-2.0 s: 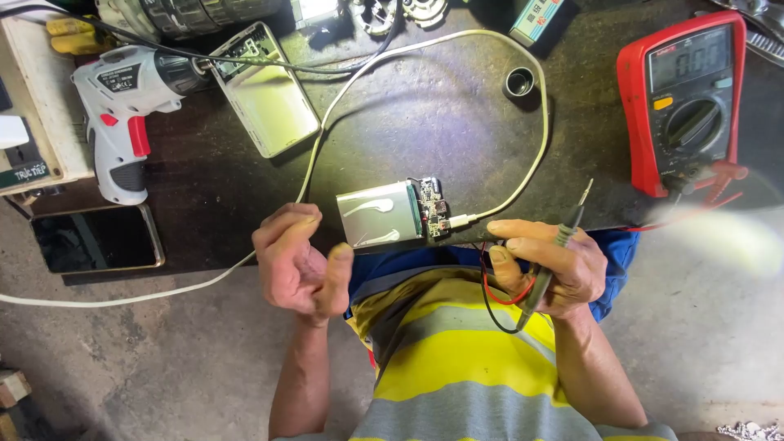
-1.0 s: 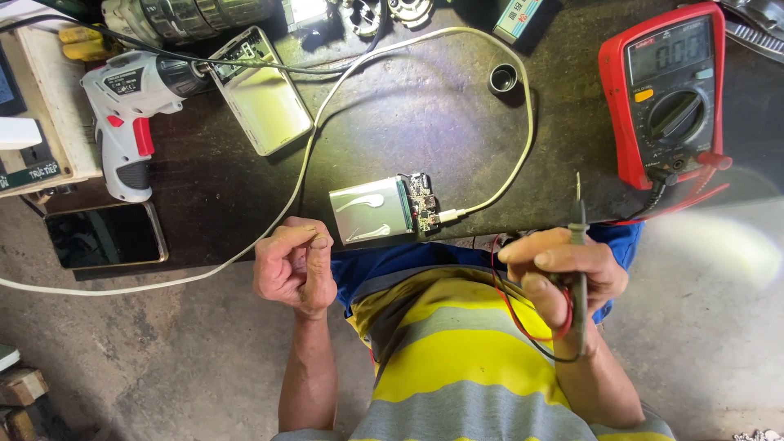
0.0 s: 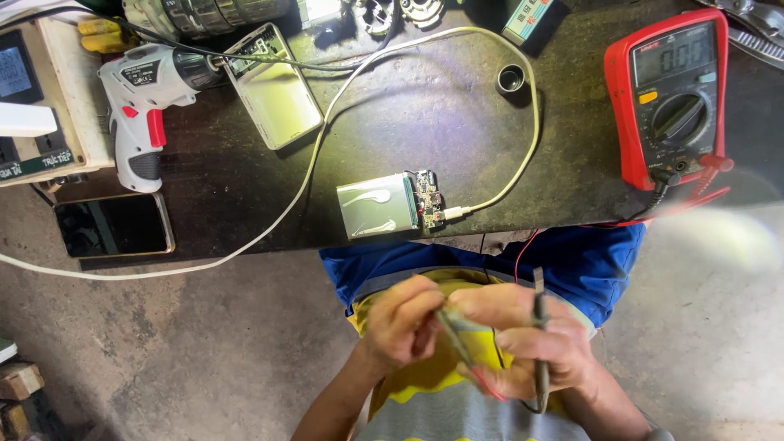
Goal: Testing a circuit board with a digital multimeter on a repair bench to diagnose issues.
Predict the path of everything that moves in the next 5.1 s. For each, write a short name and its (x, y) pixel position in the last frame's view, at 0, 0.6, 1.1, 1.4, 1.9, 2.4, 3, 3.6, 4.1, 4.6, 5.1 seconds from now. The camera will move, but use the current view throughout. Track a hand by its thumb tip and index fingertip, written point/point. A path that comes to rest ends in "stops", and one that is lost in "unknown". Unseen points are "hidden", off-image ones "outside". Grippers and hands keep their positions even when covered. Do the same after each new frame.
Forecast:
red-tipped multimeter probe: (454, 338) (359, 301) (382, 290) (396, 294) stops
black multimeter probe: (540, 343) (531, 294) (539, 271) (531, 267) (521, 264) stops
left hand: (439, 315)/(439, 298) (394, 281)/(393, 267) (418, 269)/(410, 252) (424, 268)/(416, 248) stops
right hand: (468, 374)/(505, 348) (504, 293)/(491, 239) (480, 258)/(476, 246) (473, 252)/(469, 240) (467, 247)/(458, 236) (465, 246)/(456, 235) (465, 245)/(456, 235) (490, 239)/(468, 237) (483, 235)/(467, 237) (478, 226)/(465, 238) (473, 226)/(462, 236)

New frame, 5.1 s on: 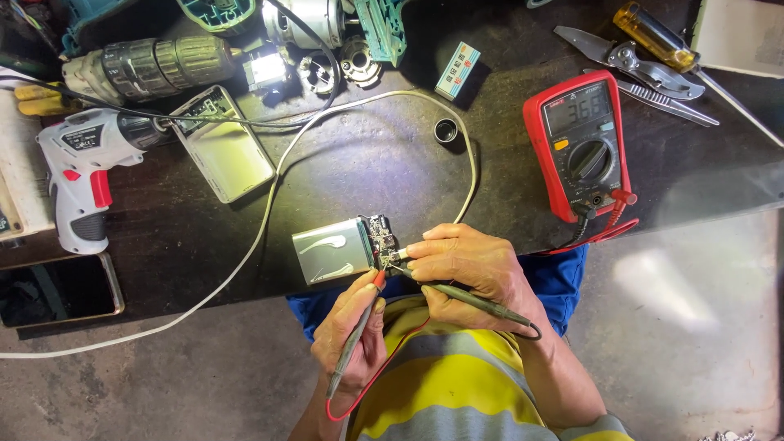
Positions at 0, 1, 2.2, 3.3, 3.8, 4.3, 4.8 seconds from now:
red-tipped multimeter probe: (355, 332) (354, 333) (353, 334) (354, 331) (354, 334) (352, 335) (340, 320)
black multimeter probe: (470, 298) (467, 298) (467, 296) (467, 298) (467, 298) (466, 296) (460, 277)
left hand: (381, 308)/(375, 289) (378, 308)/(374, 290) (380, 309)/(373, 291) (379, 309)/(371, 292) (377, 310)/(373, 291) (376, 309)/(372, 291) (363, 298)/(361, 299)
right hand: (423, 265)/(413, 277) (417, 272)/(410, 276) (415, 270)/(410, 275) (435, 276)/(416, 277) (418, 271)/(404, 278) (422, 276)/(414, 278) (413, 268)/(418, 262)

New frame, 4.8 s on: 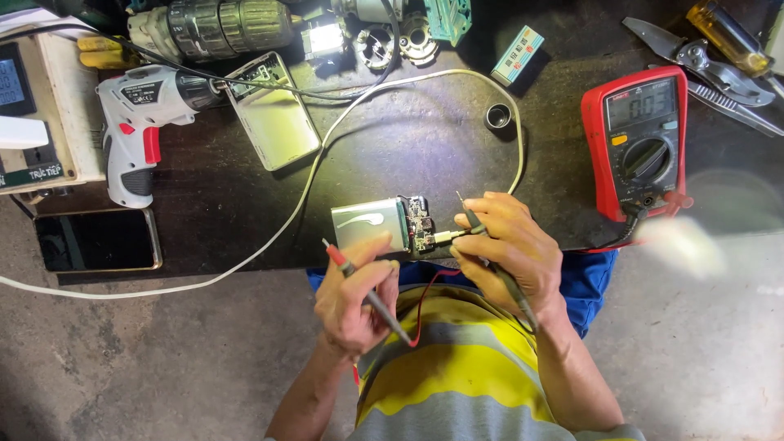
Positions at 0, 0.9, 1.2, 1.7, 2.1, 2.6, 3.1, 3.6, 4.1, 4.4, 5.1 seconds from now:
red-tipped multimeter probe: (370, 295) (392, 243) (377, 265) (386, 319) (381, 312) (381, 308) (382, 307) (383, 307) stops
black multimeter probe: (499, 263) (492, 263) (502, 267) (530, 288) (513, 292) (505, 292) stops
left hand: (395, 276)/(392, 276) (429, 248)/(408, 230) (424, 262)/(399, 230) (402, 294)/(407, 279) (411, 295)/(408, 276) (416, 290)/(411, 271) stops
right hand: (450, 250)/(457, 244) (456, 231)/(459, 248) (463, 240)/(467, 248) (495, 283)/(475, 263) (456, 279)/(461, 268) (449, 276)/(457, 270) (450, 275)/(456, 268) (450, 275)/(453, 268) (450, 277)/(454, 269) (458, 276)/(456, 268) (461, 277)/(460, 266)

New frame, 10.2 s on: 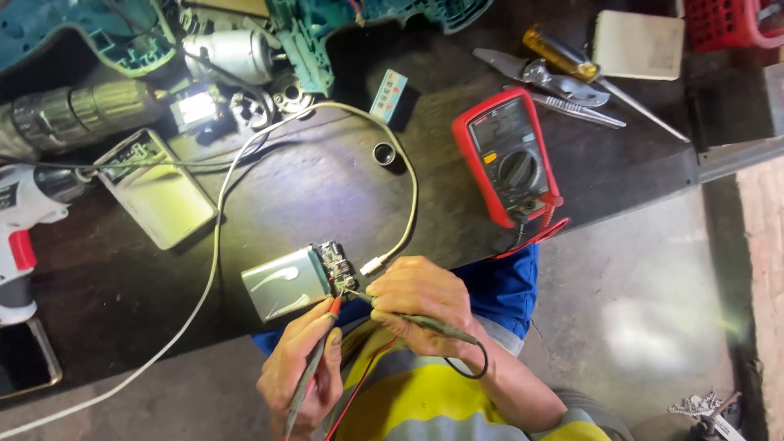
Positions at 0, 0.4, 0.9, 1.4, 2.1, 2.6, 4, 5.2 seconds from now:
red-tipped multimeter probe: (311, 366) (313, 361) (312, 363) (292, 383) (302, 296) (299, 296) (299, 294) (308, 365)
black multimeter probe: (423, 321) (423, 320) (423, 322) (452, 304) (408, 282) (407, 279) (401, 282) (436, 317)
silver battery pack with circuit board: (296, 281) (296, 281) (296, 281) (296, 281) (312, 272) (312, 273) (311, 272) (296, 278)
left hand: (338, 337)/(333, 321) (341, 335)/(335, 319) (336, 336)/(333, 319) (311, 365)/(318, 342) (342, 294)/(322, 280) (341, 293)/(319, 282) (343, 289)/(318, 283) (327, 345)/(320, 326)
right hand: (377, 316)/(376, 305) (380, 315)/(376, 304) (376, 316)/(377, 307) (433, 285)/(424, 291) (380, 273)/(386, 280) (373, 269)/(391, 277) (365, 272)/(388, 286) (402, 326)/(401, 314)

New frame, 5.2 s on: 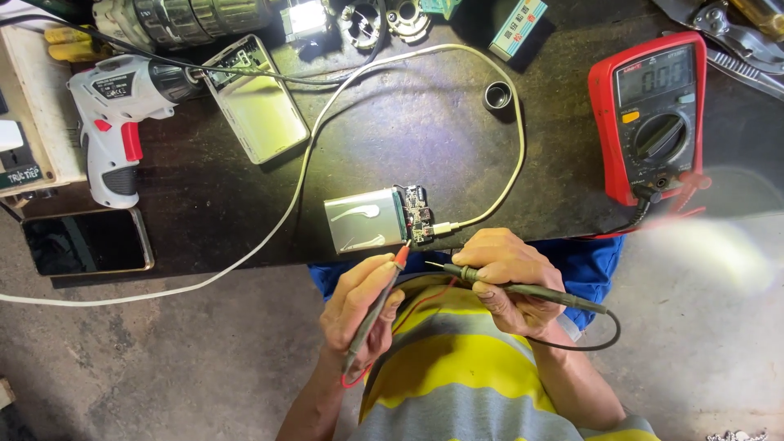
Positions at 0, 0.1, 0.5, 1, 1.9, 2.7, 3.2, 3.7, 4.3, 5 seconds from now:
red-tipped multimeter probe: (376, 306) (379, 309) (379, 307) (383, 309) (359, 351) (407, 236) (405, 232) stops
black multimeter probe: (521, 288) (520, 288) (513, 288) (513, 289) (539, 281) (469, 224) stops
left hand: (397, 291)/(393, 272) (398, 293)/(400, 276) (402, 293)/(400, 272) (406, 296)/(403, 273) (382, 314)/(391, 308) (415, 243)/(408, 188) stops
right hand: (481, 289)/(481, 277) (480, 288)/(481, 276) (465, 279)/(479, 279) (468, 276)/(480, 276) (508, 275)/(521, 268) (459, 232)/(453, 226) stops

